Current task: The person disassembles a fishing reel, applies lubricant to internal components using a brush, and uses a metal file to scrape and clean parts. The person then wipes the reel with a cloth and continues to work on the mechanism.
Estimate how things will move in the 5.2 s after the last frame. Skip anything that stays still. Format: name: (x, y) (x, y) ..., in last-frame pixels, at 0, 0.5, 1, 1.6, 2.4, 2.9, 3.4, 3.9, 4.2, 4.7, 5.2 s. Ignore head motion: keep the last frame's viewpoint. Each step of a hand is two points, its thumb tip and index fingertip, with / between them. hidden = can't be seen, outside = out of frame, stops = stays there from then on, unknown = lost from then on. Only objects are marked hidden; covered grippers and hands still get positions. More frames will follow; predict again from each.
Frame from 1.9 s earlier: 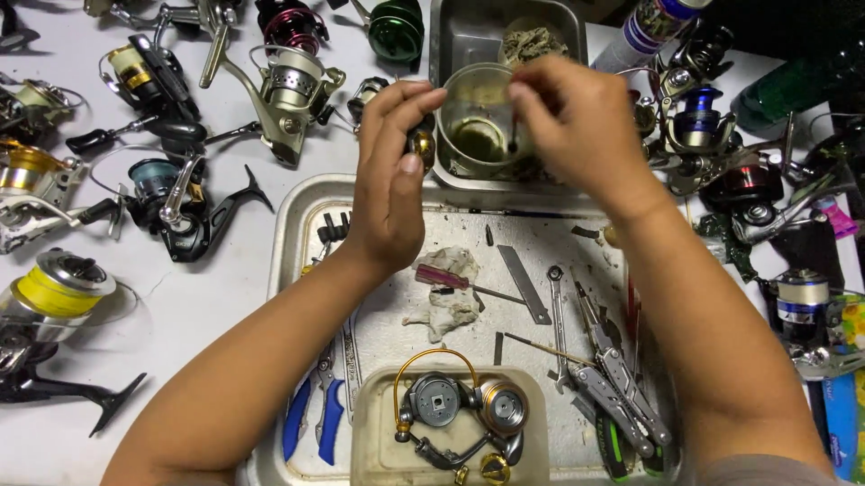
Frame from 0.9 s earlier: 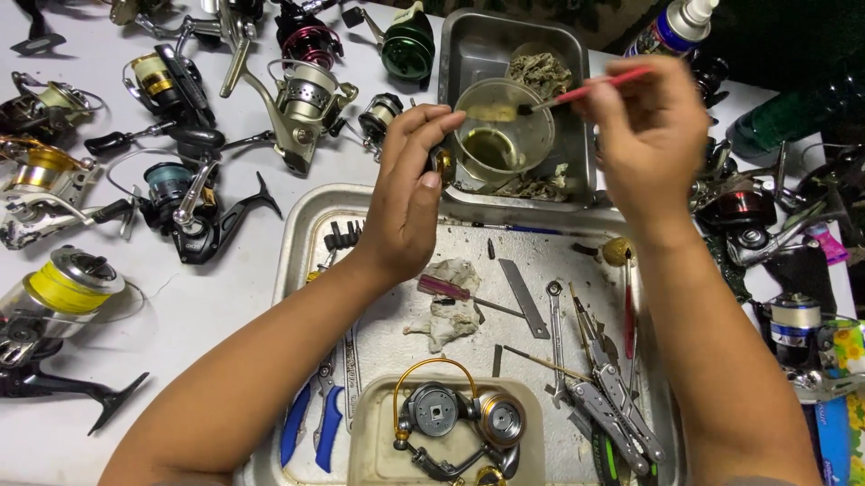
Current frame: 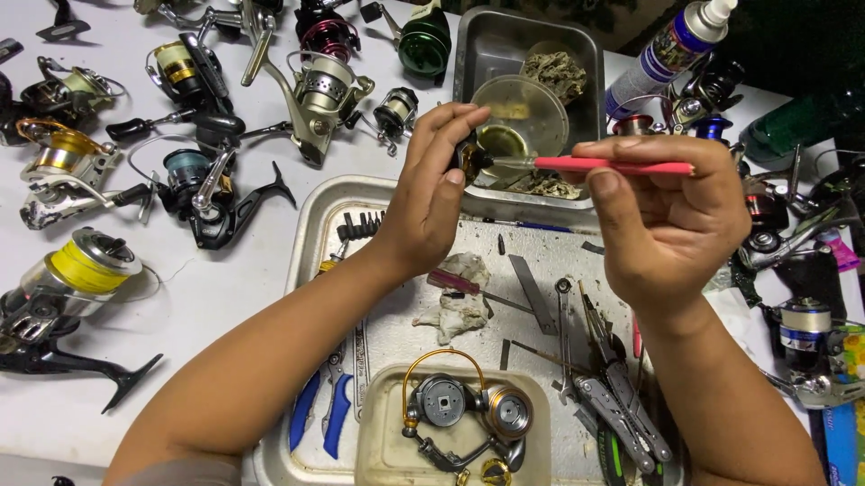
black and gold reel body: (470, 157) (475, 161) (483, 172) (482, 172) (490, 204) (491, 213) (507, 224) (510, 232) stops
red-handled brush: (588, 165) (581, 120) (533, 96) stops
flat metal blade: (532, 293) (532, 293) (532, 293) (525, 289) (614, 169) (608, 192) (618, 225) (612, 231) (613, 234) stops
left hand: (457, 167)/(485, 113) (464, 172)/(492, 117) (471, 184)/(500, 126) (469, 190)/(503, 127) (526, 230)/(521, 201) (525, 214)/(522, 213) (537, 231)/(540, 215) (534, 239)/(546, 207) (534, 241)/(546, 210) (531, 245)/(544, 221) (532, 247)/(544, 224)
right hand: (599, 168)/(629, 153) (585, 113)/(609, 96) (554, 291)/(550, 277) (532, 311)/(535, 262) (603, 181)/(606, 166) (562, 209)/(563, 202) (556, 229)/(567, 216) (551, 233)/(559, 225) (549, 237)/(558, 228) stops

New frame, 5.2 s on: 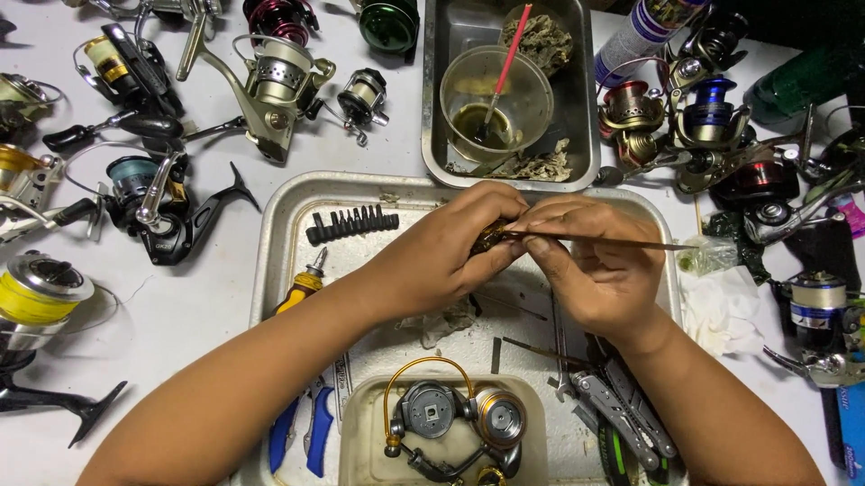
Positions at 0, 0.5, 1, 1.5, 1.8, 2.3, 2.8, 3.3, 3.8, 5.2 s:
flat metal blade: (599, 240) (597, 247) (592, 241) (593, 252) (593, 251) (592, 253) (593, 255) (591, 254) (582, 261) (578, 264)
right hand: (527, 235)/(537, 230) (525, 241)/(537, 232) (531, 235)/(538, 229) (521, 243)/(531, 237) (520, 238)/(531, 235) (518, 238)/(529, 235) (520, 238)/(528, 234) (522, 237)/(526, 238) (507, 241)/(518, 242) (508, 241)/(513, 246)

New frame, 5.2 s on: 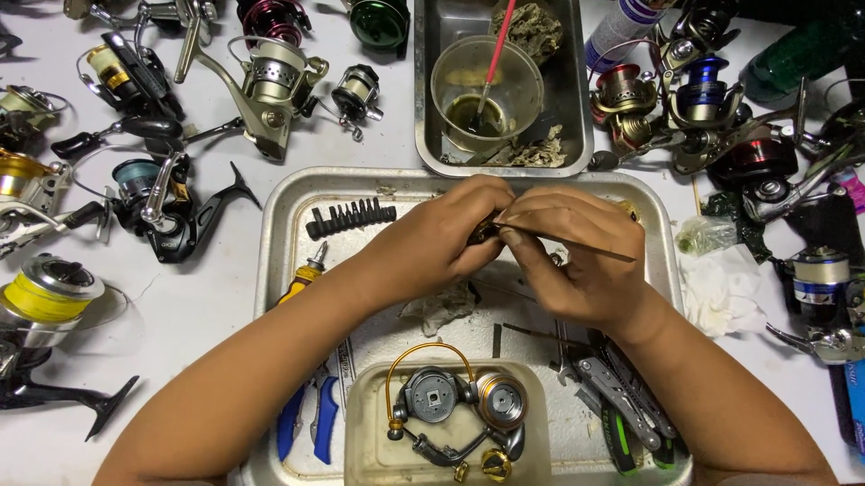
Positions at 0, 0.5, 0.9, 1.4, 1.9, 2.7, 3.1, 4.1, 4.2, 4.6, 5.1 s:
flat metal blade: (568, 242) (571, 247) (587, 242) (575, 254) (581, 244) (590, 240) (587, 256) (580, 248) (584, 245) (574, 248) (580, 259)
right hand: (499, 223)/(504, 227) (504, 226)/(507, 229) (510, 228)/(518, 229) (498, 232)/(509, 234) (504, 231)/(514, 229) (506, 230)/(516, 229) (499, 241)/(507, 238) stops

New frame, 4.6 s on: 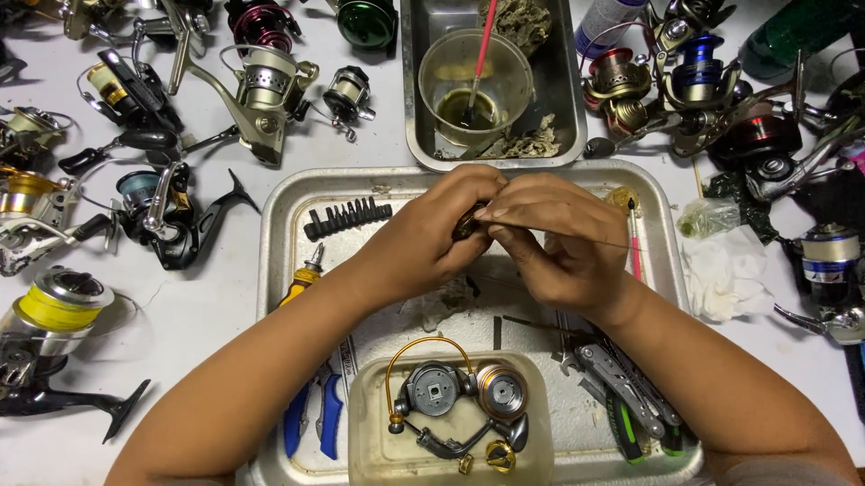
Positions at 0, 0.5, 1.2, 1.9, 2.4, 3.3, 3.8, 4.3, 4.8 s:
black and gold reel body: (468, 223) (470, 226) (480, 204) (476, 197) stops
flat metal blade: (560, 235) (566, 246) (586, 215) (579, 214) (577, 221) (574, 221) (568, 215) (575, 212) (567, 220)
left hand: (486, 227)/(503, 201) (488, 234)/(506, 207) (504, 223)/(510, 155) (503, 216)/(497, 144) (502, 212)/(496, 146) (498, 208)/(492, 143) (493, 205)/(492, 144) (501, 204)/(490, 143) (494, 206)/(486, 147)
right hand: (481, 225)/(490, 217) (486, 227)/(493, 223) (517, 207)/(525, 181) (515, 204)/(513, 192) (511, 205)/(517, 215) (511, 203)/(512, 201) (502, 197)/(496, 190) (513, 197)/(509, 197) (504, 198)/(502, 192)

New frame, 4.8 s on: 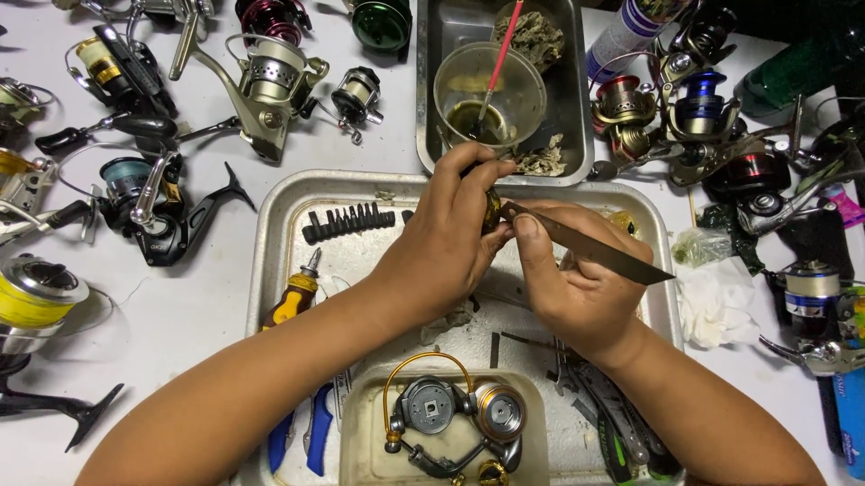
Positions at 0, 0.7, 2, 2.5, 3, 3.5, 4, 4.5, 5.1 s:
black and gold reel body: (489, 209) (493, 210) (493, 213) (493, 212) (489, 211) (489, 213) (486, 228) stops
flat metal blade: (588, 246) (599, 225) (596, 221) (595, 222) (581, 236) (592, 231) (595, 252) (592, 259) (579, 255)
left hand: (507, 224)/(505, 164) (514, 228)/(514, 167) (517, 231)/(511, 171) (514, 230)/(511, 169) (507, 228)/(502, 165) (517, 228)/(512, 172) (518, 249)/(531, 202) (515, 251)/(529, 203) (505, 248)/(514, 208)
right hand: (526, 219)/(521, 212) (538, 216)/(530, 213) (536, 210)/(527, 210) (536, 211)/(527, 215) (527, 218)/(520, 220) (537, 216)/(527, 233) (521, 244)/(524, 232) (516, 245)/(517, 232) (513, 238)/(508, 234)

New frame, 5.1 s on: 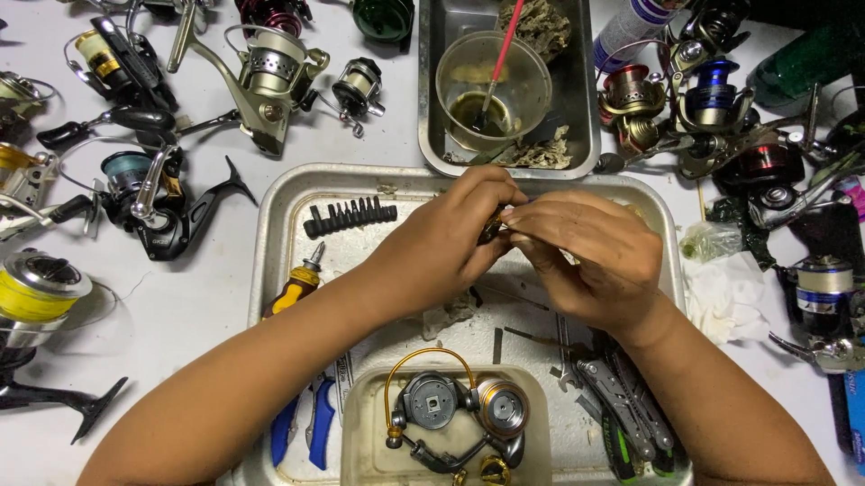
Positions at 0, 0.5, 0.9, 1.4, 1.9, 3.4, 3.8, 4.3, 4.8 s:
black and gold reel body: (491, 228) (490, 229) (492, 232) (487, 223) (485, 218) (462, 195) (453, 184) stops
flat metal blade: (584, 251) (593, 250) (584, 254) (578, 248) (608, 236) hidden hidden hidden hidden
stained white cloth: (449, 315) (449, 315) (449, 315) (449, 315) (449, 315) (449, 315) (449, 315) (449, 315) (460, 268)
small maroon-handled screwdriver: hidden hidden hidden hidden hidden (476, 304) (436, 279) (456, 259) (477, 238)
left hand: (508, 243)/(518, 202) (513, 244)/(525, 202) (515, 247)/(523, 202) (502, 237)/(511, 203) (516, 235)/(526, 197) (447, 202)/(497, 169) (429, 195)/(491, 152) (426, 193)/(489, 143) (434, 195)/(493, 138)
right hand: (516, 233)/(511, 228) (519, 236)/(524, 225) (520, 236)/(516, 228) (513, 229)/(511, 222) (545, 227)/(527, 215) (523, 242)/(530, 237) (461, 285)/(443, 267) (462, 260)/(465, 239) (484, 256)/(484, 251)

